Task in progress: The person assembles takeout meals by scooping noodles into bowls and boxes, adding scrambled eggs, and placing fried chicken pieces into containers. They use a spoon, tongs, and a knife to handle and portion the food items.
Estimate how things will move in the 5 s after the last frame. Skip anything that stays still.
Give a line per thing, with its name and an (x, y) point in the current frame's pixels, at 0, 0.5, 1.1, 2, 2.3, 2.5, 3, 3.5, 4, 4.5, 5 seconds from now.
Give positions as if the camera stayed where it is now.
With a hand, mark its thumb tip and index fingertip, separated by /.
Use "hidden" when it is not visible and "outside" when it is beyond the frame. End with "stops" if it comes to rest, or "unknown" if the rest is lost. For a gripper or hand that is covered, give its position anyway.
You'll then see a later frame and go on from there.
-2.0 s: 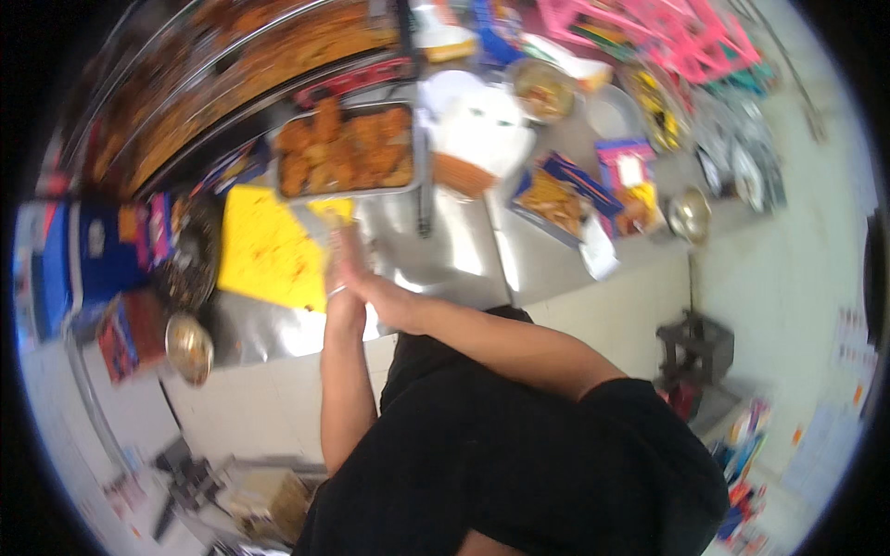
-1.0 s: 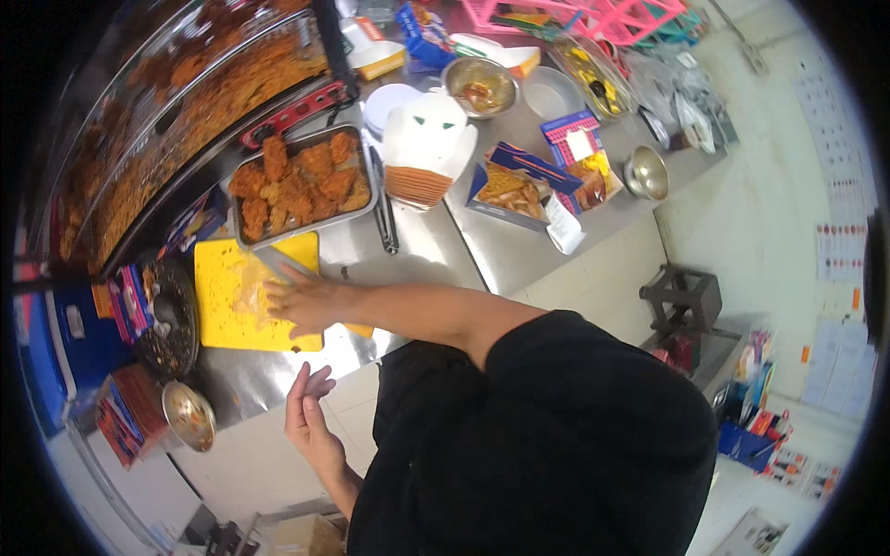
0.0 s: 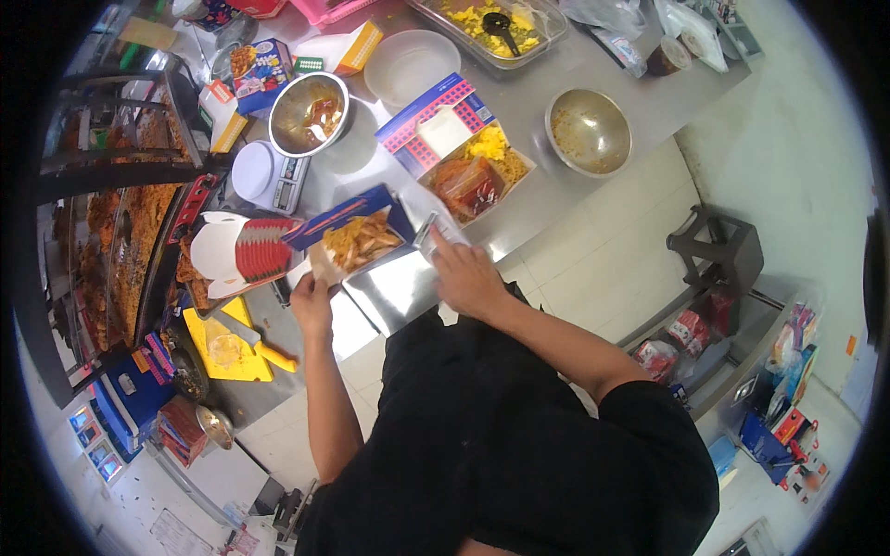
dark blue takeout box: (355, 238) (313, 248) (366, 217) stops
white paper receipt: (434, 227) (411, 218) (418, 252) (420, 245) stops
sauce-smeared steel bowl: (214, 427) (214, 427) (214, 427) (214, 427) (214, 427) (214, 427) (216, 429) (215, 436) (245, 406) (257, 406) (251, 412)
metal fork: hidden hidden hidden hidden hidden hidden (225, 405) (227, 409) (243, 397) (541, 158) (556, 156)
left hand: (322, 279)/(327, 270) (325, 302)/(328, 292) (364, 264)/(362, 257) (395, 345)/(388, 337) (375, 415)/(375, 413) (287, 434)/(289, 427) (243, 429)/(246, 430) (251, 432)/(254, 436) (276, 427)/(277, 425) (279, 419)/(282, 415) (276, 425)/(278, 421)
right hand: (439, 286)/(434, 251) (414, 279)/(409, 236) (426, 275)/(414, 241) (404, 291)/(395, 276) (354, 338)/(357, 333) (275, 367)/(275, 360) (211, 392)/(206, 383) (216, 395)/(209, 389) (246, 402)/(246, 393) (574, 153)/(562, 152) (572, 144)/(570, 143)

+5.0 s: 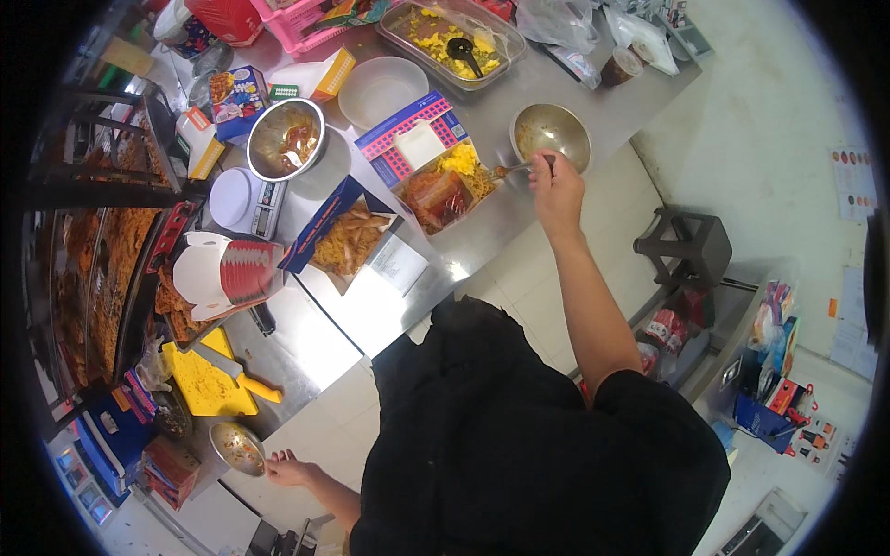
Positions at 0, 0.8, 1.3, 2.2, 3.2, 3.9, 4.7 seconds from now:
metal fork: (523, 167) (547, 162) (565, 140) (540, 168) (532, 172) (595, 106) (447, 103)
portion of noodles: (481, 181) (488, 173) (494, 167) (488, 177) (482, 181) (523, 125) (391, 174)
left hand: (264, 460)/(266, 456) (324, 347)/(310, 334) (330, 343)/(315, 330) (335, 350)/(319, 335) (343, 352)/(326, 336) (348, 343)/(332, 326) (360, 302)/(357, 274)
right hand: (537, 154)/(534, 154) (584, 142)/(572, 151) (593, 118)/(582, 127) (571, 150)/(559, 160) (559, 155)/(547, 165) (640, 84)/(628, 96) (490, 46)/(483, 68)

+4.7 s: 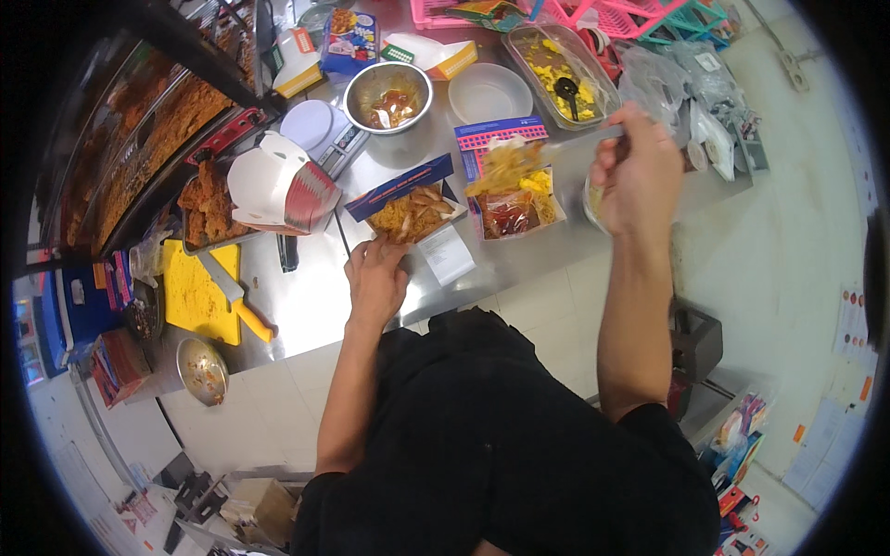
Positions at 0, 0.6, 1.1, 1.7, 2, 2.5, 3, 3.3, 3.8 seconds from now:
metal fork: (577, 132) (415, 233) (418, 228) (412, 240) (424, 222) (446, 238) (213, 349) (199, 357) hidden
portion of noodles: (506, 167) (392, 225) stops
left hand: (395, 275)/(402, 247) (389, 289)/(397, 256) (393, 246)/(381, 238) (393, 242)/(387, 228) (390, 251)/(370, 237) (380, 311)/(374, 298) (282, 411)/(302, 403) (239, 409)/(246, 383) (258, 396)/(270, 390)
right hand: (630, 106)/(616, 119) (419, 248)/(414, 236) (422, 239)/(423, 228) (430, 244)/(429, 234) (444, 214)/(443, 211) (467, 228)/(460, 227) (222, 343)/(224, 337) (212, 355)/(209, 338) (423, 350)/(443, 337)

